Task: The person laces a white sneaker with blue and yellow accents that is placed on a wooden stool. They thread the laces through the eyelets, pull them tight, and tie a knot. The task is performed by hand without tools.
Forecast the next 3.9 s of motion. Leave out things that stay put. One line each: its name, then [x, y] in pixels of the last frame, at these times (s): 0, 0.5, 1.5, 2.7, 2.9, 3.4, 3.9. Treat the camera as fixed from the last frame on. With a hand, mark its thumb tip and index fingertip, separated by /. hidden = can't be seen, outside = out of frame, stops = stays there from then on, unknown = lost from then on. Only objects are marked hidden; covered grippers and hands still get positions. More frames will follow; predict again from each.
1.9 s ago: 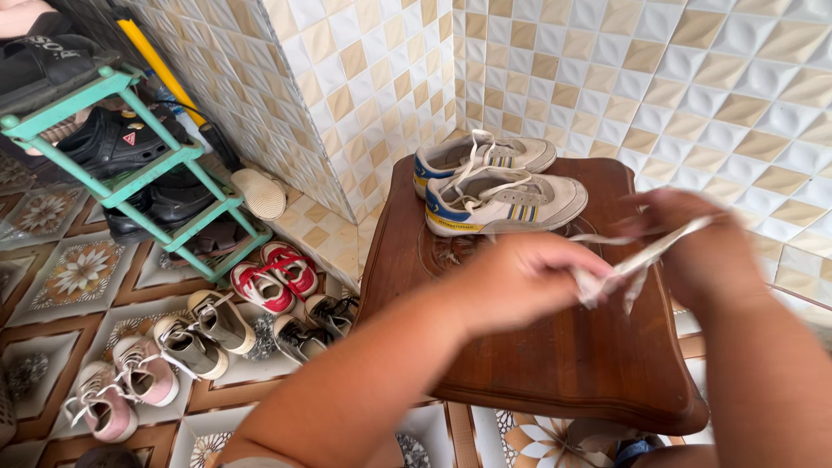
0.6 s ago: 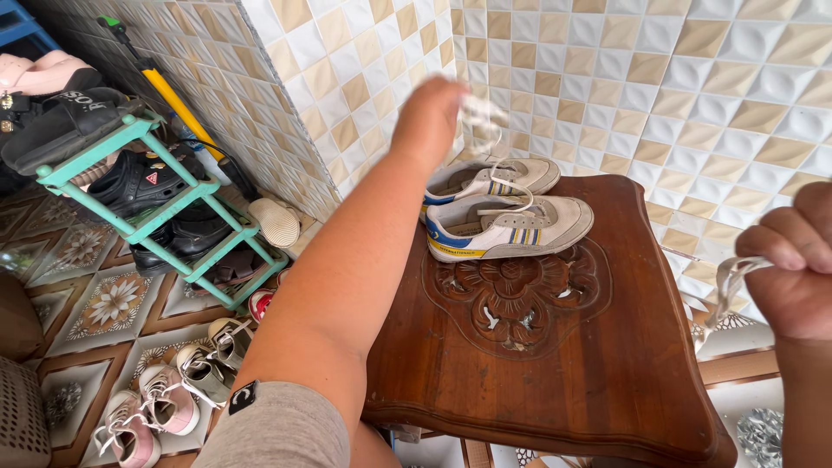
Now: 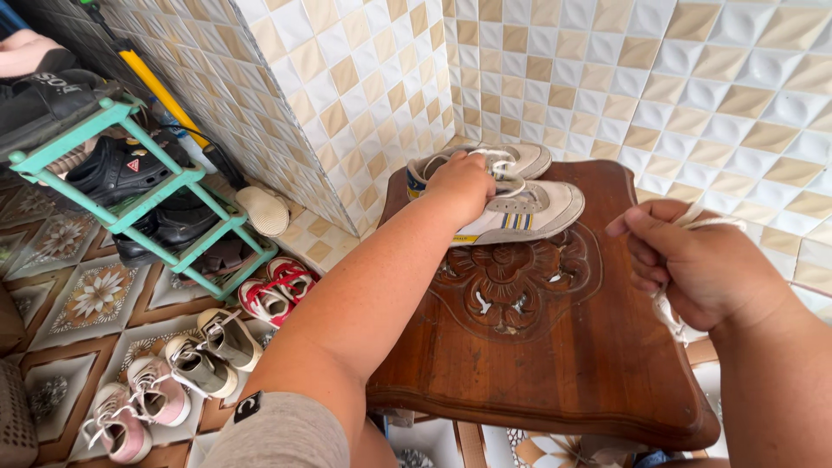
white sneaker with blue and yellow accents: [510, 214] [510, 214] [442, 293] [423, 341] stops
white shoelace: [682, 266] [692, 232] [586, 246] [541, 258] [515, 306] [519, 287] [514, 323]
white shoelace: [494, 166] [452, 155] [424, 190] stops
left hand: [481, 199]/[488, 198] [421, 83]/[429, 76] [394, 255]/[400, 257] [415, 235]/[421, 226] [481, 270]/[481, 265] [466, 276]/[472, 271] [489, 281]/[478, 261]
right hand: [635, 216]/[621, 234] [648, 210]/[634, 232] [593, 209]/[585, 218] [622, 214]/[629, 210] [518, 287]/[518, 241] [566, 251]/[567, 262] [498, 293]/[492, 281]

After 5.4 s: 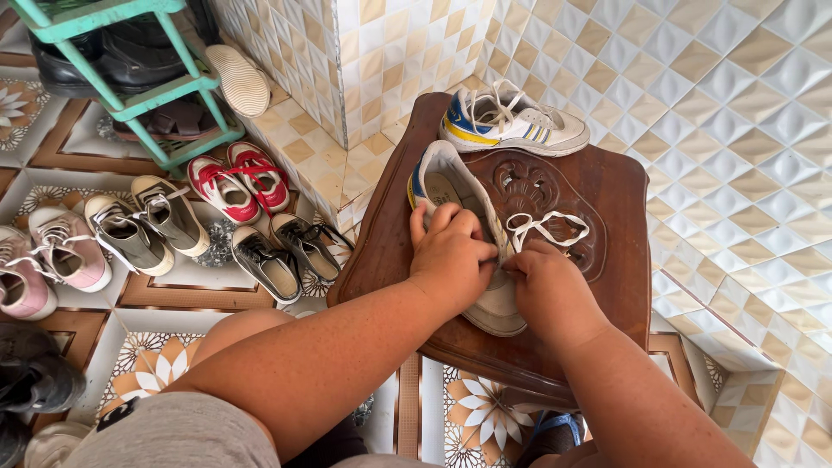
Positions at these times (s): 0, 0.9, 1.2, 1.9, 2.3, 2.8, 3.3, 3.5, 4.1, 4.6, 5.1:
white sneaker with blue and yellow accents: [465, 227] [471, 237] [482, 223] [492, 238] [501, 242] [503, 249] [495, 256] [494, 256] [494, 260] [493, 255] [512, 262]
white shoelace: [539, 231] [553, 248] [568, 236] [540, 265] [554, 253] [547, 263] [508, 248] [506, 248] [519, 247] [563, 245] [527, 253]
left hand: [491, 266]/[494, 263] [482, 260]/[484, 245] [486, 255]/[487, 237] [484, 245]/[482, 182] [475, 290]/[477, 199] [473, 234]/[477, 226] [476, 235]/[479, 225] [476, 235]/[480, 225] [474, 229]/[471, 217] [467, 229]/[465, 211] [471, 241]/[476, 217]
right hand: [517, 271]/[508, 268] [506, 281]/[511, 234] [482, 287]/[487, 206] [500, 210]/[492, 212] [551, 141]/[539, 143] [536, 211]/[527, 202] [501, 229]/[492, 223] [500, 231]/[491, 224] [494, 235]/[481, 219] [486, 231]/[481, 228] [465, 179]/[467, 176]

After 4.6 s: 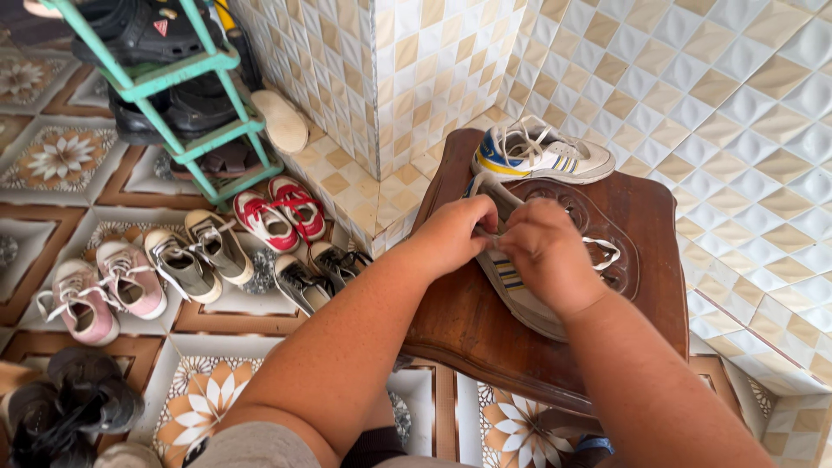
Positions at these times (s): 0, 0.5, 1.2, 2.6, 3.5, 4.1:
white sneaker with blue and yellow accents: [517, 265] [532, 271] [533, 268] [518, 251] [495, 228] [494, 227]
white shoelace: [585, 254] [550, 260] [587, 259] [577, 271] [570, 256] [569, 257]
left hand: [490, 242]/[488, 225] [495, 253]/[498, 231] [489, 240]/[503, 218] [516, 295]/[525, 275] [517, 269]/[517, 267] [518, 270]/[518, 268]
right hand: [509, 243]/[504, 240] [489, 194]/[491, 192] [537, 197]/[523, 150] [560, 294]/[562, 287] [537, 292]/[539, 284] [535, 291]/[532, 281]

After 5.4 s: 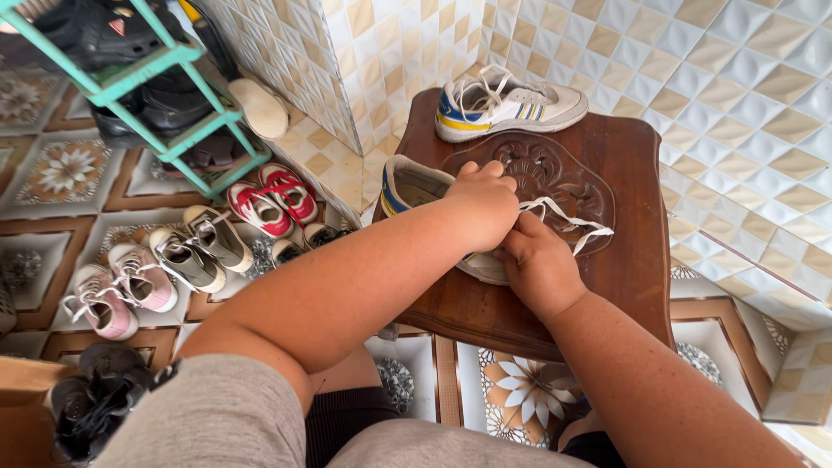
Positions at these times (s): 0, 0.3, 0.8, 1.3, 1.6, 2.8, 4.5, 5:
white sneaker with blue and yellow accents: [449, 214] [456, 235] [458, 247] [457, 252] [457, 253] [455, 257] [479, 236] [474, 243]
left hand: [495, 232]/[498, 218] [482, 248]/[486, 234] [481, 259]/[489, 242] [483, 267]/[500, 224] [479, 269]/[508, 231] [483, 256]/[494, 242] [497, 272]/[496, 204] [487, 274]/[487, 209]
right hand: [499, 253]/[492, 239] [499, 252]/[494, 247] [495, 262]/[496, 256] [495, 270]/[496, 263] stops

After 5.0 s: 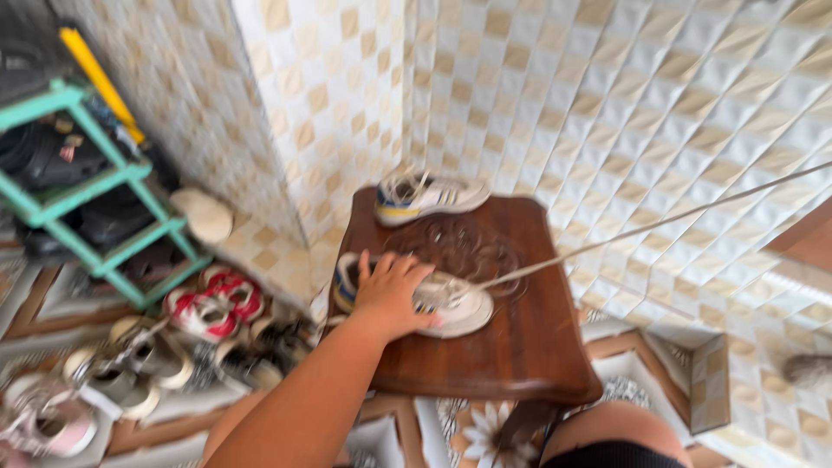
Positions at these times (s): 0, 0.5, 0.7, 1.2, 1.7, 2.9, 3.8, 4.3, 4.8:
white sneaker with blue and yellow accents: [422, 296] [400, 289] [400, 283] [428, 277] [420, 282] [408, 282] [417, 284] stops
white shoelace: hidden hidden [583, 228] [496, 307] [482, 304] [471, 302] [471, 291] [486, 291] [501, 291]
left hand: [438, 323]/[429, 265] [419, 316]/[412, 256] [422, 311]/[415, 254] [435, 261]/[436, 249] [438, 263]/[439, 258] [434, 252]/[425, 239] [422, 256]/[431, 260] [423, 268]/[432, 259] [425, 267]/[429, 258]

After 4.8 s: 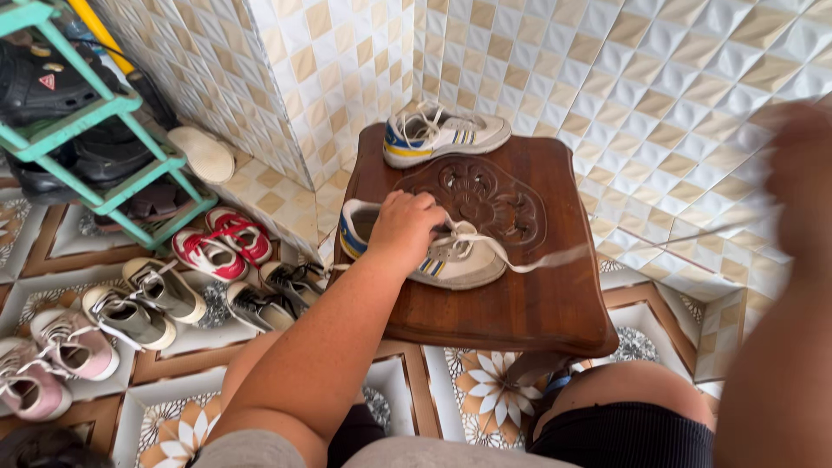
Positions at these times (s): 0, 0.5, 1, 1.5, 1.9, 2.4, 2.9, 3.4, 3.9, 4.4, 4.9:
white shoelace: [520, 266] [469, 239] [487, 257] [504, 233] [480, 252] [486, 254] [487, 255] [497, 246] [501, 250] [507, 242] [501, 249]
left hand: [434, 236]/[439, 226] [435, 238]/[442, 226] [434, 234]/[442, 222] [452, 272]/[449, 253] [451, 269]/[446, 250] [452, 267]/[448, 247] [458, 265]/[448, 250] [457, 273]/[448, 257] [456, 273]/[448, 257] [466, 262]/[465, 216] [473, 274]/[465, 227]
right hand: [660, 161]/[645, 142] [478, 237]/[482, 240] [498, 231]/[496, 237] [517, 203]/[519, 205] [474, 242]/[483, 236] [478, 227]/[476, 233] [477, 234]/[477, 238] [507, 186]/[495, 203] [527, 179]/[518, 200] [523, 183]/[510, 202] [507, 184]/[496, 205]

